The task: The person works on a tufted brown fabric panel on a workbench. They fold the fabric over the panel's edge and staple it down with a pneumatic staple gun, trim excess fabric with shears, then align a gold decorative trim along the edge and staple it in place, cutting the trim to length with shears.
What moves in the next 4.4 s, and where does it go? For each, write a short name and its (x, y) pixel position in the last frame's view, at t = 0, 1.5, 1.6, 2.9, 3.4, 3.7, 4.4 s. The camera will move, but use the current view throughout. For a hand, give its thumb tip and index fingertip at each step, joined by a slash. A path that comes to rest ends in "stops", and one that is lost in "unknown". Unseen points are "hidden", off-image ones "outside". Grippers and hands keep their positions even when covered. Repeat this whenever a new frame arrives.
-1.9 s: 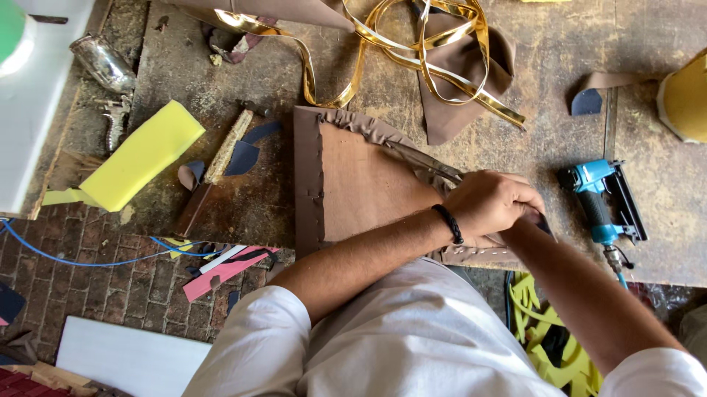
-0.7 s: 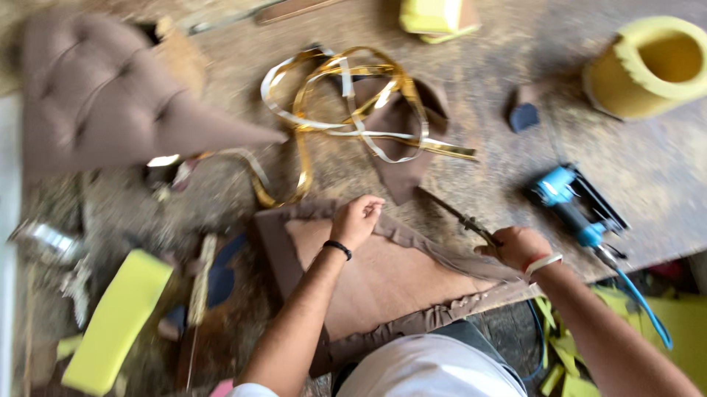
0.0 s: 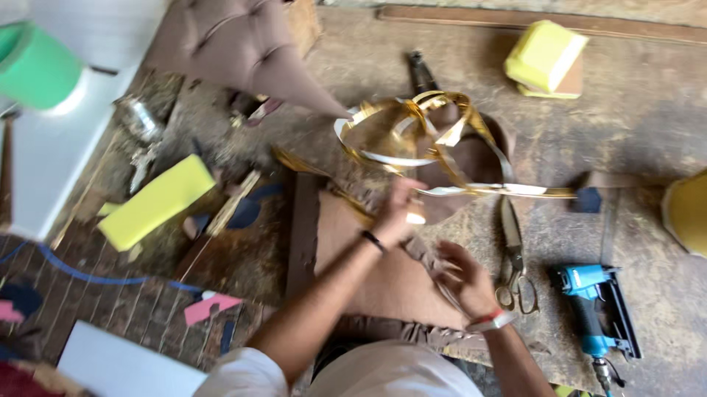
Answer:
gold decorative trim strip: (409, 149) (357, 190) (356, 191) (364, 197) (352, 188) stops
blue pneumatic staple gun: (594, 309) (594, 309) (594, 309) outside outside outside outside
left hand: (422, 203)/(424, 183) (471, 346)/(467, 345) (482, 348)/(478, 348) (525, 370)/(524, 365) (518, 367)/(524, 369) (518, 373)/(521, 371) (485, 352)/(484, 350)
right hand: (443, 278)/(443, 249) (470, 357)/(476, 363) (482, 360)/(488, 363) outside outside outside outside

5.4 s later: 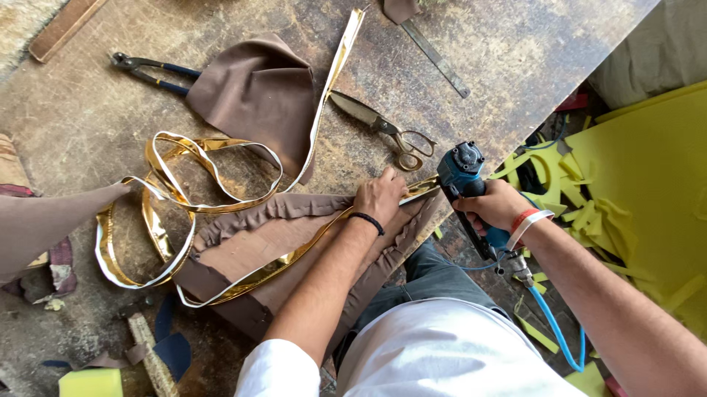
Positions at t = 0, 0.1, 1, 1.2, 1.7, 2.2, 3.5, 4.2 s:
large metal shears: (384, 127) (384, 127) (384, 127) (384, 127) (384, 127) (375, 121) (407, 222) (391, 218)
blue pneumatic staple gun: (473, 193) (466, 198) (444, 209) (435, 211) (474, 158) (474, 94) stops
left hand: (399, 187)/(395, 187) (400, 188)/(394, 189) (376, 188)/(381, 189) (385, 190)/(383, 191) (379, 193)/(376, 192) (369, 193)/(362, 198) (370, 192)/(366, 194) (364, 190)/(363, 181)
right hand: (455, 205)/(468, 215) (449, 208)/(461, 217) (427, 218)/(441, 230) (418, 218)/(434, 230) (466, 173)/(469, 153) (402, 143)/(395, 128) (410, 243)/(406, 264) (386, 238)/(390, 255)

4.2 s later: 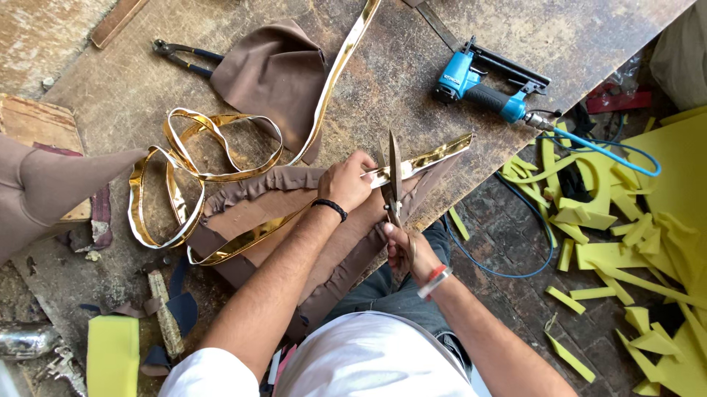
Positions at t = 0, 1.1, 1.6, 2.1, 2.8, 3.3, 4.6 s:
brown fabric-covered wooden panel: (298, 237) (302, 235) (312, 227) (309, 214) (286, 228) (270, 234) (292, 221)
large metal shears: (393, 204) (387, 213) (533, 132) (503, 108) (514, 85) (533, 53) (490, 63)
gold decorative trim strip: (204, 179) (198, 178) (206, 170) (216, 166) (219, 169) (200, 177) (192, 167)
left hand: (370, 175)/(370, 167) (343, 165)/(344, 155) (449, 147)/(443, 144) (435, 143)/(424, 127) (419, 164)/(401, 150) (414, 155)/(402, 133) (415, 156)/(392, 99)
right hand: (389, 226)/(394, 245) (402, 252)/(401, 260) (567, 157)/(578, 140) (543, 106)/(536, 93) (553, 80)/(547, 67) (570, 57)/(574, 28) (518, 74)/(532, 54)

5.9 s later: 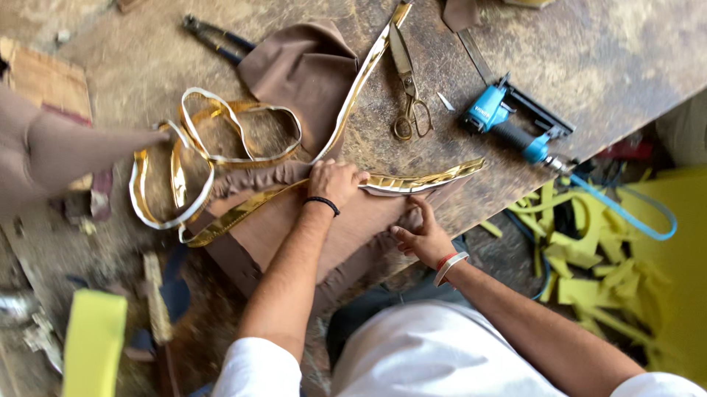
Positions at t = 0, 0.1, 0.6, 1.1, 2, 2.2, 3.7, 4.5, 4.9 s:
brown fabric-covered wooden panel: (315, 226) (312, 230) (382, 250) (388, 246) (375, 243) stops
gold decorative trim strip: (215, 162) (215, 167) (251, 245) (254, 252) (253, 255) (253, 256) (247, 250) (234, 254) (235, 255)
blue pneumatic staple gun: (515, 119) (515, 119) (510, 114) (498, 143) (430, 152) (428, 149) (354, 206) (319, 218) (309, 221)
left hand: (368, 172)/(355, 174) (367, 171)/(354, 175) (371, 172)/(367, 171) (394, 162)/(391, 161) (392, 163)/(381, 169) (375, 169)/(372, 173) (325, 200)/(325, 201) (308, 219)/(295, 230) (305, 226)/(302, 230)
right hand: (398, 230)/(412, 202) (397, 222)/(415, 195) (485, 151)/(505, 122) (486, 161)/(506, 151) (438, 166)/(449, 169) (437, 167)/(448, 177) (368, 215)/(379, 215) (344, 228)/(357, 224) (337, 229)/(352, 230)

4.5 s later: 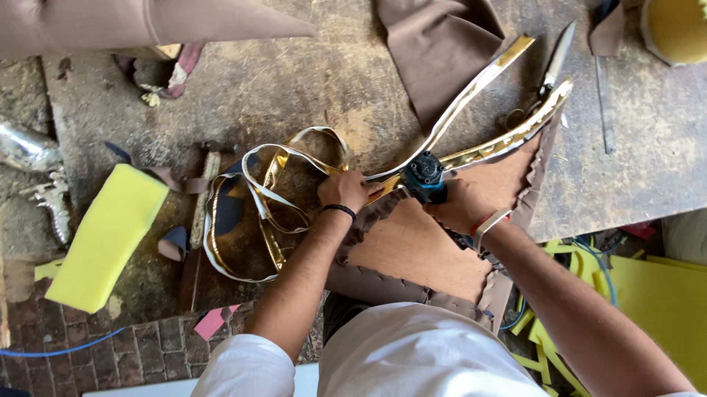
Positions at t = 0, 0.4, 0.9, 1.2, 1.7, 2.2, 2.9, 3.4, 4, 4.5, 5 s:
brown fabric-covered wooden panel: (436, 232) (436, 232) (436, 232) (436, 232) (435, 225) (446, 225) (503, 229) (508, 221) stops
gold decorative trim strip: (293, 193) (290, 195) (290, 195) (291, 199) (290, 202) (300, 195) (342, 161) (334, 158) (330, 154) (326, 160) (325, 162)
blue pneumatic staple gun: (436, 190) (434, 188) (419, 197) (409, 204) (402, 212) (456, 222) (539, 239) (486, 187) (472, 181) (461, 181) (443, 183)
left hand: (380, 186)/(360, 192) (372, 192)/(365, 194) (362, 198)/(357, 204) (365, 201)/(354, 210) (353, 212)/(347, 221) (369, 226)/(355, 205) (421, 154)/(418, 152) (427, 162)/(414, 162) (399, 166)/(397, 171) (384, 175)/(385, 174) (385, 175)/(385, 180)
right hand: (425, 208)/(437, 208) (421, 206)/(433, 212) (412, 215)/(422, 207) (401, 223)/(411, 212) (397, 232)/(408, 223) (441, 234)/(449, 234) (521, 237)/(526, 249) (475, 198)/(484, 197) (458, 192)/(466, 194) (453, 193)/(461, 192) (435, 196)/(444, 195)

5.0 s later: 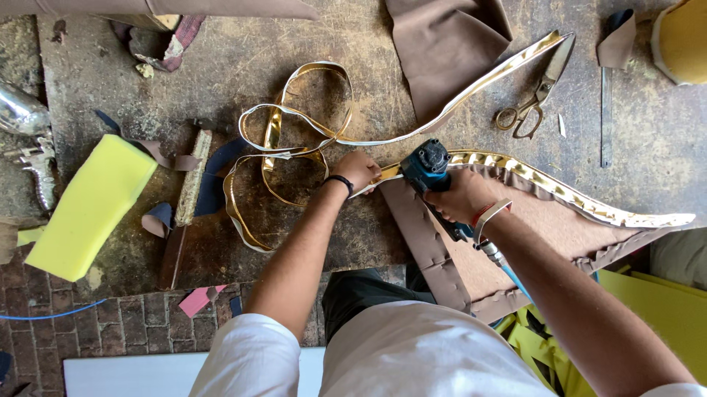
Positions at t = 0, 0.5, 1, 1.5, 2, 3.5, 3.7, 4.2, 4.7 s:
large metal shears: (542, 90) (542, 90) (542, 90) (542, 90) (544, 94) (403, 173) (398, 167) (390, 188) (385, 201)
gold decorative trim strip: (320, 152) (321, 151) (321, 153) (329, 142) (328, 138) (311, 131) (308, 131) (320, 137) (327, 141)
blue pneumatic staple gun: (436, 185) (421, 187) (418, 187) (526, 207) (519, 211) stops
left hand: (380, 170)/(379, 175) (378, 170)/(381, 179) (378, 168)/(381, 177) (388, 146)/(390, 153) (371, 147)/(365, 160) (363, 149)/(358, 161) (361, 149)/(354, 163) (373, 156)/(368, 160) (378, 158)/(373, 163)
right hand: (427, 197)/(436, 197) (411, 202)/(422, 207) (409, 201)/(420, 206) (506, 224)/(521, 187) (505, 114)/(527, 106) (418, 181)/(416, 210) (404, 173)/(406, 205) (383, 209)/(376, 230) (381, 221)/(370, 244)

